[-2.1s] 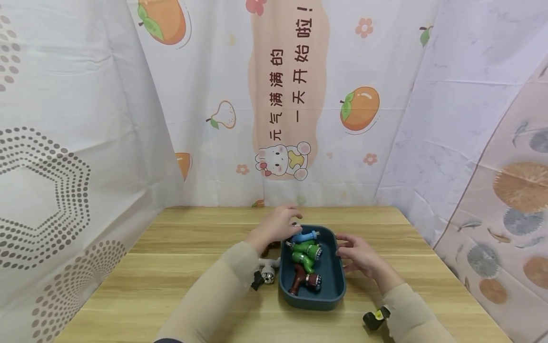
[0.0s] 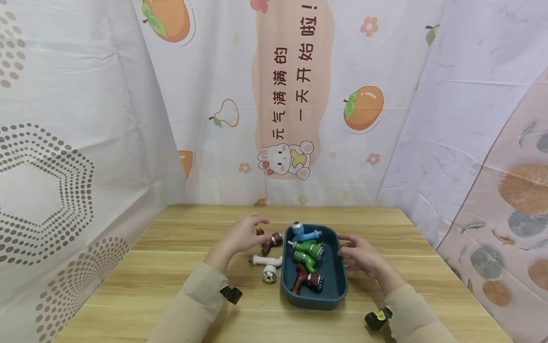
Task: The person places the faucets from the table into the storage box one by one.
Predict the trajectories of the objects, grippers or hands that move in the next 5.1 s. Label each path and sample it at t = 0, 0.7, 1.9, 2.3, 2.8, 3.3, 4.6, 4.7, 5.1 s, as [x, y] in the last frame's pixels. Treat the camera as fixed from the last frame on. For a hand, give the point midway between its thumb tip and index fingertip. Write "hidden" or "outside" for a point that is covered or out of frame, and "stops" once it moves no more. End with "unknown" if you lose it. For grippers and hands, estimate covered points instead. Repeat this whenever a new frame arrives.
white faucet: [270, 265] [270, 265] [270, 265] [270, 265] [270, 265] [269, 265] [263, 253] [262, 252] [258, 245]
left hand: [268, 231] [262, 247] [260, 261] [260, 263] [262, 266] [260, 266] [253, 258] [252, 257] [247, 248]

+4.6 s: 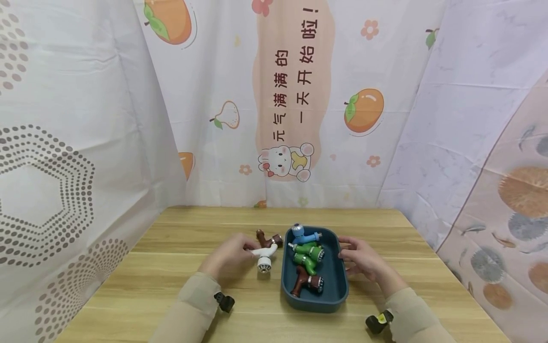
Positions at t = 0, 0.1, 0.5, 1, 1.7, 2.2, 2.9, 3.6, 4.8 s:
white faucet: [264, 255] [263, 254] [259, 248] [256, 241] [258, 240] [269, 239] [290, 238] [301, 243] [316, 259]
left hand: [253, 260] [253, 258] [248, 250] [245, 244] [247, 242] [259, 239] [280, 238] [291, 241] [306, 257]

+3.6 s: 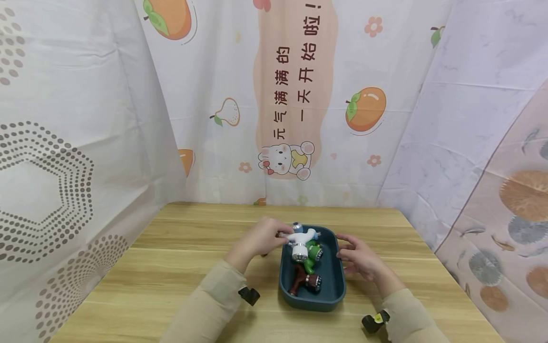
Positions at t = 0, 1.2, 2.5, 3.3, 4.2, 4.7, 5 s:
white faucet: [300, 242] [315, 259] [325, 271] stops
left hand: [290, 240] [304, 256] [314, 263] [307, 248] [284, 215] [277, 214] [275, 218]

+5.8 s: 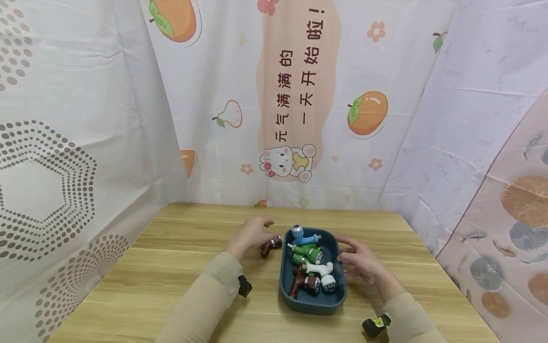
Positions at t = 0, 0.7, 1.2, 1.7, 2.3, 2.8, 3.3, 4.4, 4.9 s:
brown faucet: [269, 245] [269, 245] [272, 241] [272, 242] [271, 242] [270, 240] [268, 235] [274, 230] [278, 230]
left hand: [274, 231] [272, 241] [273, 246] [273, 247] [273, 246] [271, 245] [271, 241] [276, 232] [281, 230]

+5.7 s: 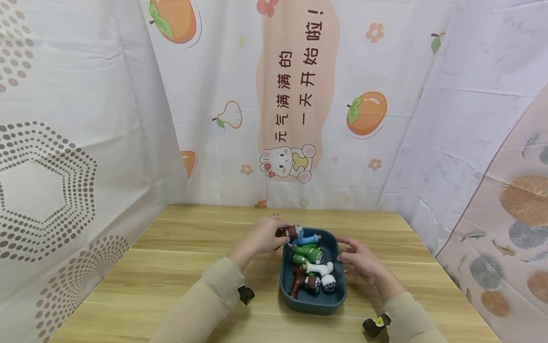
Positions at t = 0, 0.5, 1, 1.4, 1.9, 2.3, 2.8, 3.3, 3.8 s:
brown faucet: [286, 232] [294, 239] [301, 250] [308, 257] [312, 266] [313, 271] [312, 279] [302, 287] [302, 287]
left hand: [289, 235] [297, 243] [304, 253] [310, 262] [315, 272] [315, 275] [315, 280] [312, 268] [301, 246]
right hand: [337, 250] [337, 250] [337, 250] [337, 250] [337, 250] [337, 250] [337, 250] [337, 250] [344, 238]

